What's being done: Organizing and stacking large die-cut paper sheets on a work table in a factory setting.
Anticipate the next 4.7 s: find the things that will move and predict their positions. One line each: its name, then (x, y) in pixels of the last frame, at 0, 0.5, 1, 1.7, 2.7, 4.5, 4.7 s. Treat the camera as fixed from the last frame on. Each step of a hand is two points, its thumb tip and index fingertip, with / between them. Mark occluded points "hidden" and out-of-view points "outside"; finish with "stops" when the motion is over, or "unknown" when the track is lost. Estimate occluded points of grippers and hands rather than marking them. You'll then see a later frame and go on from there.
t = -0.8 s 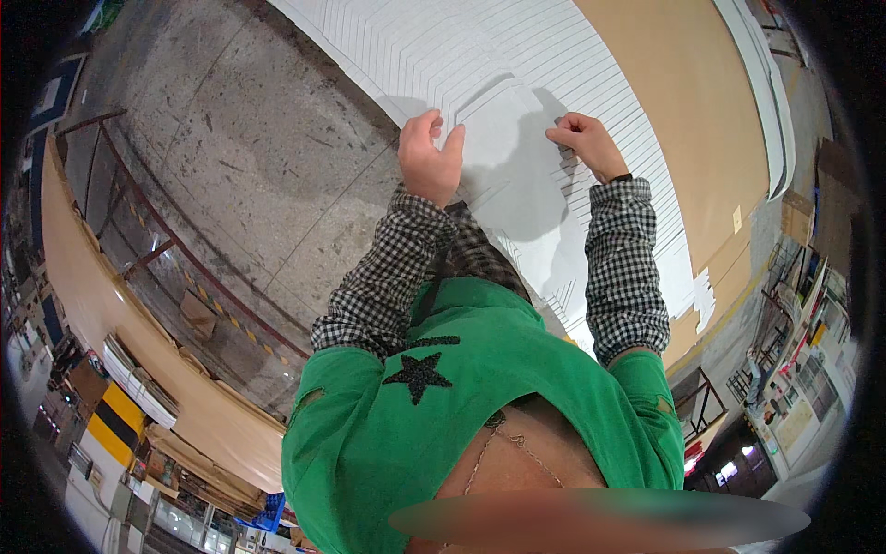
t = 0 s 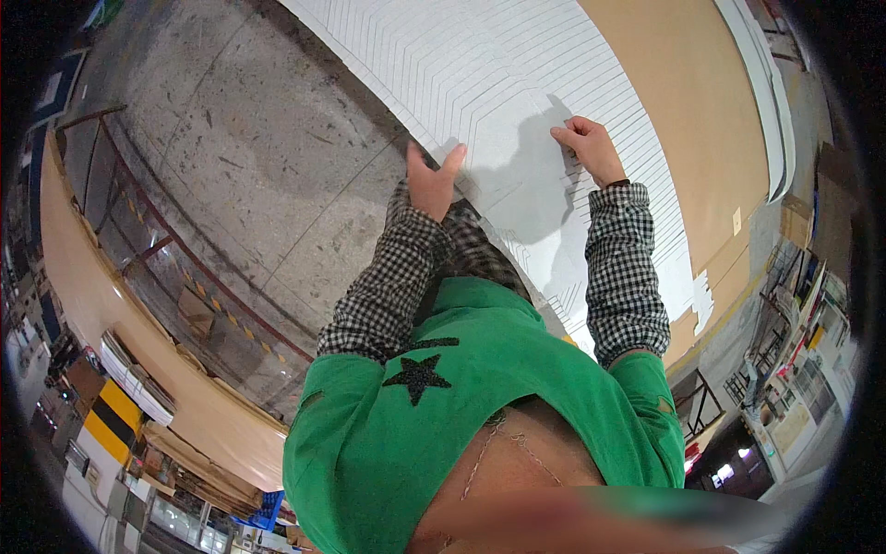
large white die-cut paper sheet: (505, 108) (508, 111) (508, 111) (537, 137) (527, 128) (532, 19) (524, 7)
left hand: (452, 148)/(413, 136) (461, 147)/(448, 145) (469, 147)/(456, 141) (459, 172)/(450, 176) (496, 221)/(500, 224) (458, 154)/(455, 141) (449, 95)/(444, 90)
right hand: (554, 131)/(563, 142) (552, 134)/(563, 144) (554, 134)/(568, 148) (673, 196)/(673, 203) (662, 151)/(668, 155) (668, 28)/(686, 44) outside

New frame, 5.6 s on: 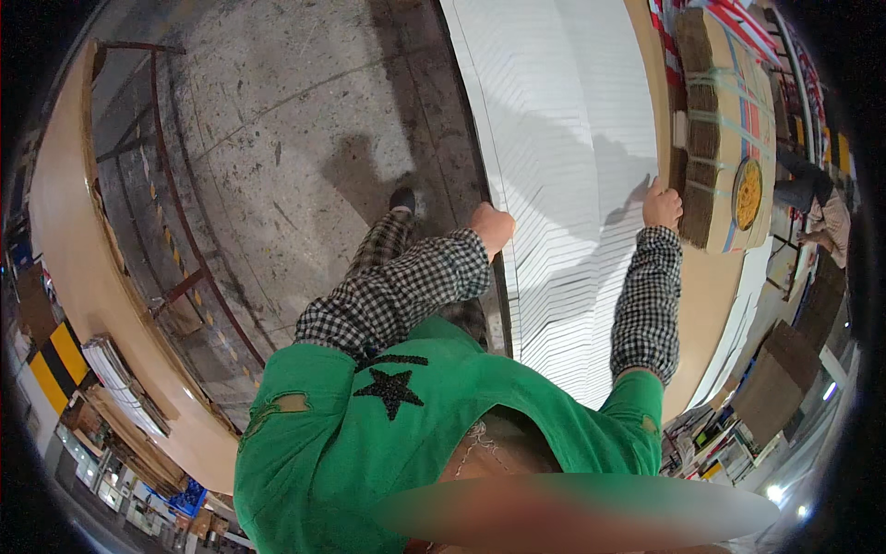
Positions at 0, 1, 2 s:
large white die-cut paper sheet: (570, 180) (536, 39) hidden
left hand: (509, 223)/(493, 215) (501, 146)/(485, 137) (361, 362)/(352, 365)
right hand: (651, 173)/(664, 187) (562, 54)/(575, 70) (312, 366)/(315, 352)

